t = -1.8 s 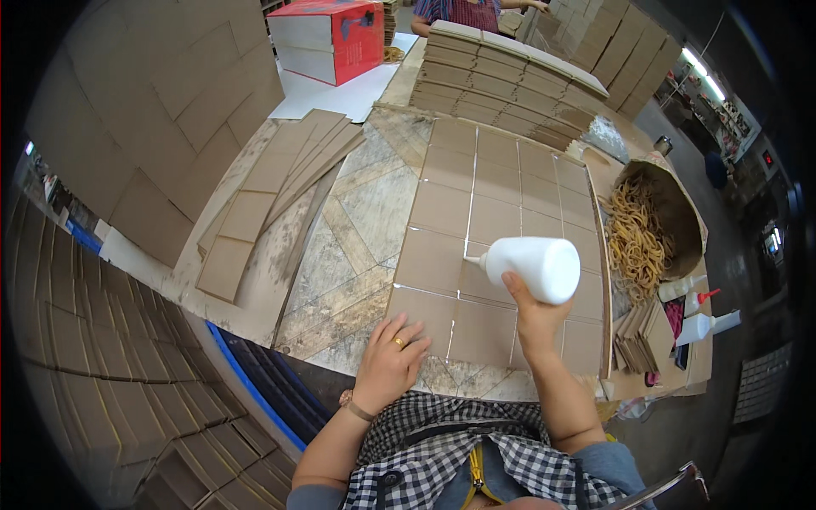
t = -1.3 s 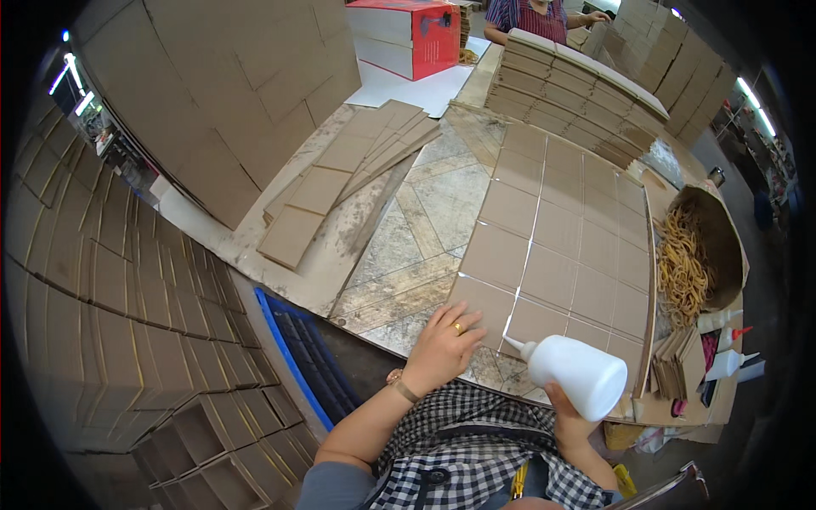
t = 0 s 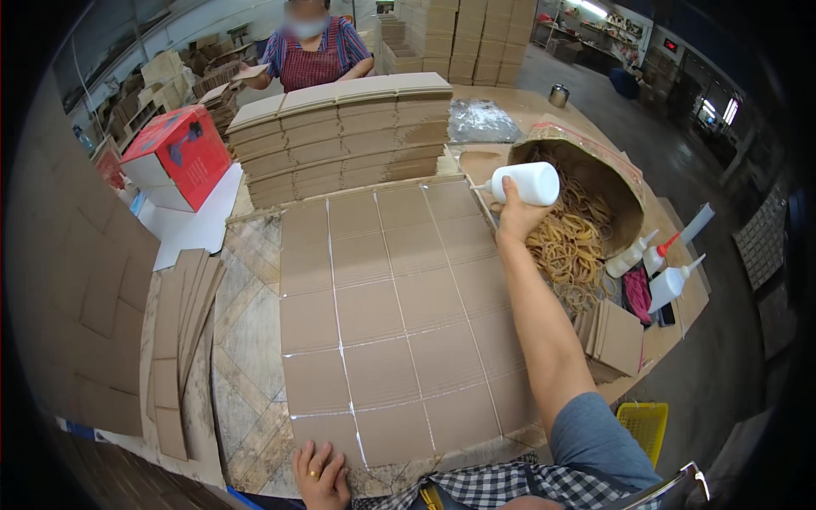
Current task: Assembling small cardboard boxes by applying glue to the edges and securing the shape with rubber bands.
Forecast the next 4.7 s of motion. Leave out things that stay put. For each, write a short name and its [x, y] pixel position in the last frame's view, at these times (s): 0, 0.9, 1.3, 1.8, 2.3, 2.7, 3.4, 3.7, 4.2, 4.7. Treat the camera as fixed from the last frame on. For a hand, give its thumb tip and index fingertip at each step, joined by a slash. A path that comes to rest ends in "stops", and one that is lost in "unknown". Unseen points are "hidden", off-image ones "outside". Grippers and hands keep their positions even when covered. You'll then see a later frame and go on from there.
large white glue bottle: [524, 185] [531, 202] [559, 256] [571, 318] [581, 327] [596, 376] [616, 432] [681, 399] [656, 321] [672, 328]
left hand: [342, 468]/[342, 457] [344, 470]/[341, 458] [341, 464]/[341, 454] [340, 460]/[339, 449] [339, 460]/[339, 450] [336, 458]/[336, 448] [331, 455]/[332, 445] [330, 452]/[329, 441] [315, 453]/[314, 442] [318, 457]/[314, 445]
right hand: [506, 177]/[545, 185] [510, 202]/[552, 197] [538, 259]/[581, 248] [552, 326]/[592, 308] [560, 337]/[600, 318] [574, 388]/[612, 365] [596, 445]/[631, 419] [693, 413]/[687, 393] [665, 335]/[652, 314] [659, 344]/[651, 329]

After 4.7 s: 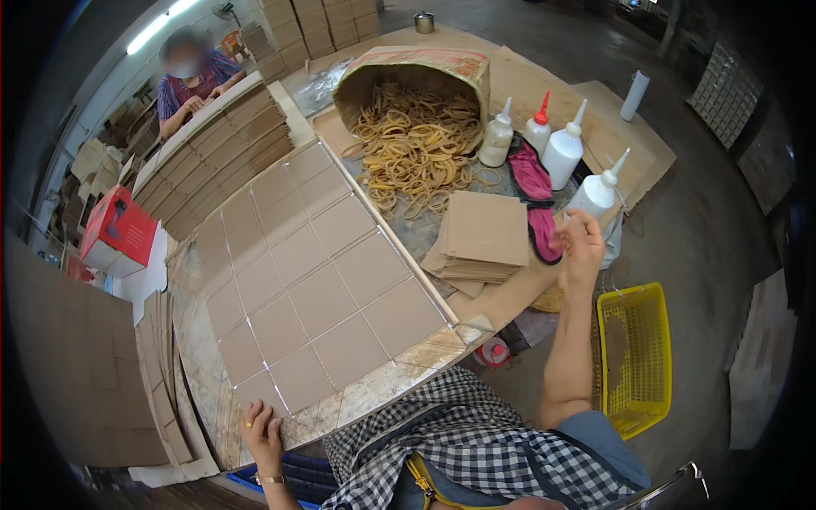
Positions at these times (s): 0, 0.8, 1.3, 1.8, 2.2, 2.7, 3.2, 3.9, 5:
pink and grey cloth: [535, 195] [535, 195] [535, 195] [535, 195] [535, 195] [535, 195] [535, 195] [536, 191] [331, 405]
creased four-panel cardboard strip (box walls): [324, 366] [324, 366] [318, 377] [303, 379] [317, 373] [322, 366] [326, 371] [323, 370] [303, 368]
square cardboard base piece: [487, 228] [433, 236] [320, 324] [295, 354] [293, 365] [314, 361] [522, 182] [476, 223] [476, 223]
left hand: [276, 423]/[268, 413] [289, 422]/[271, 401] [291, 441]/[285, 423] [269, 426]/[261, 409] [281, 423]/[274, 408] [287, 422]/[282, 408] [279, 421]/[273, 414] [273, 422]/[266, 413] [262, 410]/[253, 402]
right hand: [567, 220]/[559, 207] [418, 265]/[398, 259] [345, 321]/[322, 321] [310, 349]/[293, 349] [315, 359]/[294, 363] [331, 368]/[303, 365] [540, 207]/[539, 189] [530, 203]/[539, 178] [343, 429]/[325, 426]

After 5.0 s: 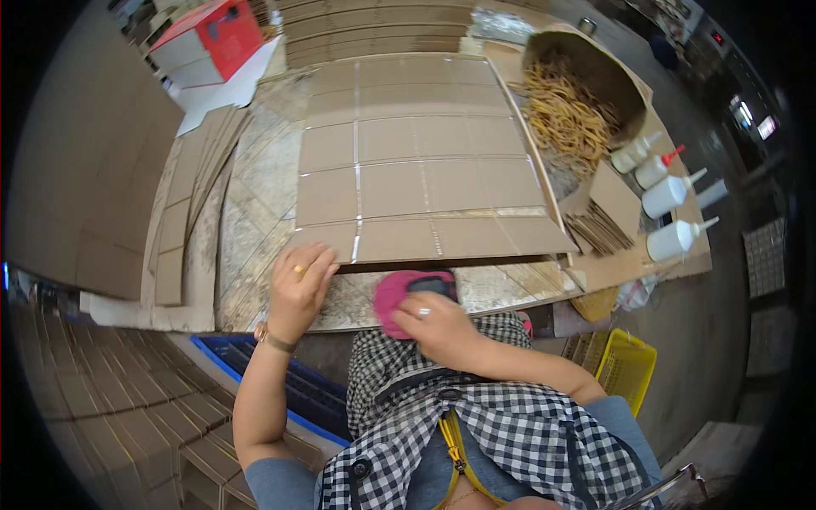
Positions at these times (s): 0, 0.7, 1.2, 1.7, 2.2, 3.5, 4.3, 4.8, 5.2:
pink and grey cloth: [411, 297] [664, 262] [517, 287] [658, 221] [640, 199] stops
creased four-panel cardboard strip (box walls): [436, 238] [434, 246] [431, 243] [421, 258] [399, 277] [413, 298] [407, 300] [412, 304] [428, 282]
square cardboard base piece: [616, 200] [616, 200] [616, 200] [616, 200] [609, 198] [365, 270] [354, 267] [356, 259] [384, 251]
left hand: [332, 268]/[330, 254] [324, 277]/[327, 264] [320, 274]/[323, 261] [320, 300]/[325, 286] [315, 336]/[316, 314] [317, 332]/[325, 327] [350, 330]/[335, 308] [368, 334]/[326, 286] [369, 327]/[343, 249]
right hand: [414, 327]/[400, 316] [670, 265]/[678, 250] [500, 318]/[498, 294] [658, 217]/[678, 205] [590, 242]/[603, 178] [409, 281]/[393, 271] [389, 268]/[388, 262] [373, 269]/[371, 252] [433, 226]/[399, 191]

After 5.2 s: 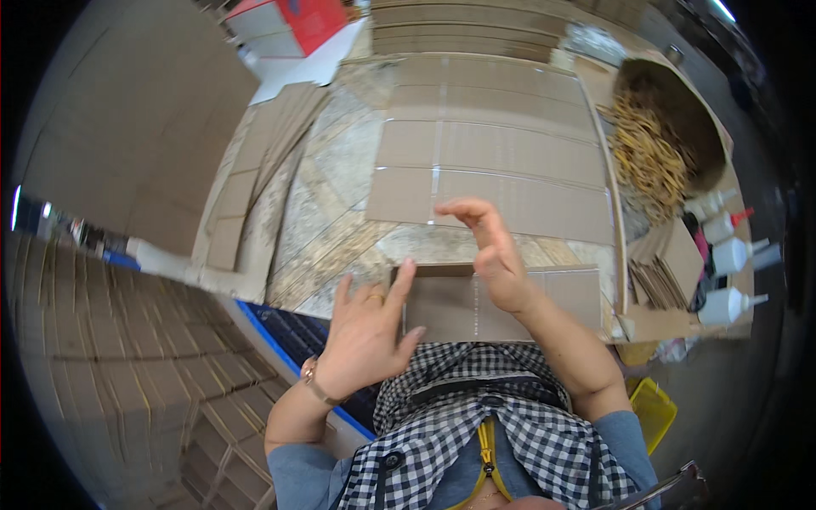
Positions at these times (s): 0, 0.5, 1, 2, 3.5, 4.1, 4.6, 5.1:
creased four-panel cardboard strip (box walls): [478, 306] [487, 320] [553, 289] [520, 283] [525, 288] [514, 304] [509, 310] [515, 310]
square cardboard base piece: [441, 270] [462, 281] [527, 253] hidden hidden hidden [507, 311] [514, 311]
yellow rubber band: hidden hidden hidden hidden [509, 239] [517, 271] [510, 269] [468, 310]
left hand: [413, 336]/[401, 259] [410, 338]/[428, 265] [504, 311]/[506, 238] [443, 315]/[478, 286] [465, 238]/[462, 246] [466, 258]/[474, 243] [460, 273]/[469, 241] [477, 336]/[465, 264]
right hand: [492, 260]/[465, 211] [583, 362]/[581, 355] [578, 331]/[614, 286] [638, 223]/[639, 212] [562, 230]/[560, 220] [559, 268]/[549, 246] [568, 270]/[552, 248] [557, 348]/[560, 311]

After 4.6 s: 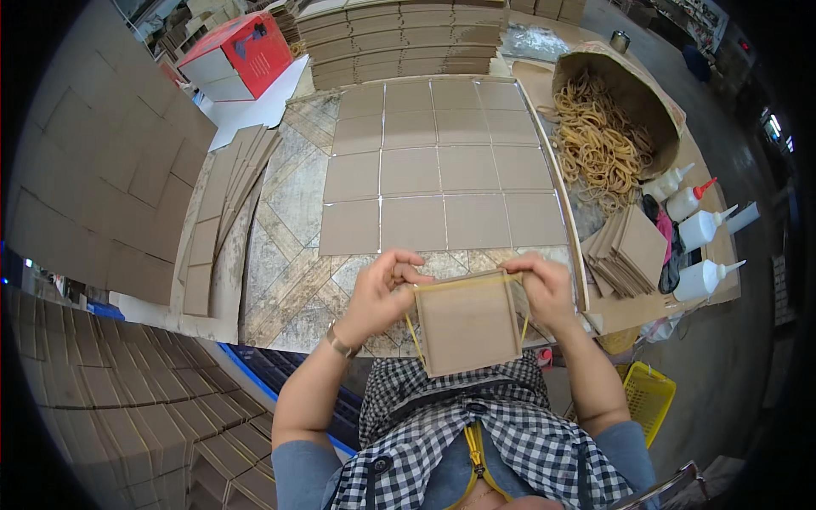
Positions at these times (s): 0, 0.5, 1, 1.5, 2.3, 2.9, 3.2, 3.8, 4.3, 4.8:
creased four-panel cardboard strip (box walls): [468, 324] [474, 324] [457, 315] [445, 314] [461, 307] [461, 307] [460, 298] [458, 294] [358, 370] outside
square cardboard base piece: [468, 325] [475, 324] [453, 318] [445, 315] [456, 310] [456, 310] [455, 299] [460, 297] [385, 347] hidden
yellow rubber band: [463, 284] [426, 329] hidden hidden hidden hidden hidden hidden hidden outside
yellow rubber band: hidden hidden hidden hidden [535, 178] [473, 339] [465, 328] [421, 307] [375, 460] outside
left hand: [414, 295]/[419, 263] [435, 354]/[416, 286] [401, 323]/[389, 285] [396, 324]/[394, 293] [427, 264]/[416, 209] [397, 342]/[398, 299] [409, 326]/[408, 250] [409, 295]/[417, 257] [441, 378]/[424, 358] outside
right hand: [523, 277]/[504, 259] [520, 355]/[520, 319] [523, 274]/[509, 290] [531, 243]/[527, 226] [538, 166]/[540, 171] [545, 330]/[542, 299] [526, 303]/[512, 253] [522, 276]/[503, 245] [458, 299]/[446, 280] [391, 324]/[387, 311]

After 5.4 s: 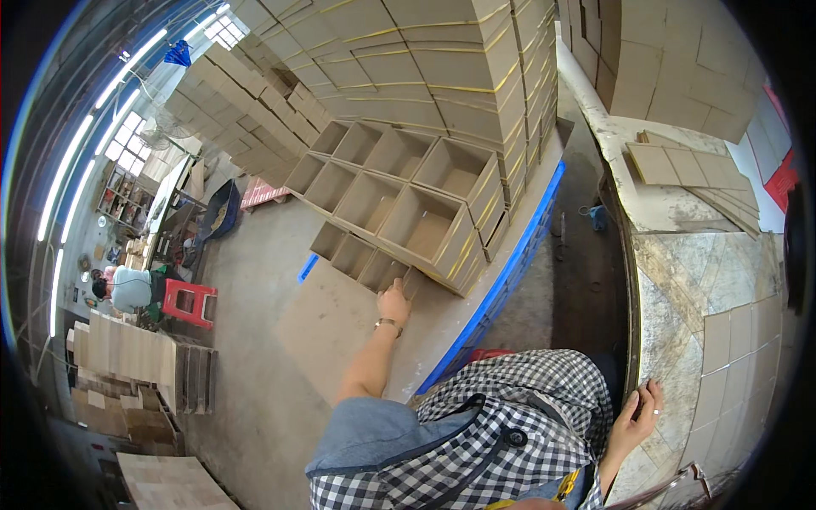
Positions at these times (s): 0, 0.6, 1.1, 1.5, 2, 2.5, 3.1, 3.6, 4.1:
creased four-panel cardboard strip (box walls): [400, 280] [425, 303] hidden hidden hidden hidden hidden hidden hidden
creased four-panel cardboard strip (box walls): [711, 372] [711, 372] [711, 372] [701, 415] [690, 391] [636, 389] [645, 424] [649, 421] [667, 430]
square cardboard base piece: hidden hidden outside outside [635, 481] [657, 463] [665, 399] [661, 394] [676, 389]
left hand: [403, 299]/[400, 286] [541, 341]/[549, 334] [687, 333]/[710, 326] [693, 323]/[689, 317] [698, 284]/[694, 290] [613, 288]/[616, 289] [617, 335]/[619, 344] [616, 346]/[616, 353] [626, 414]/[669, 369]
right hand: [637, 395]/[642, 390] [666, 476]/[675, 471] unknown

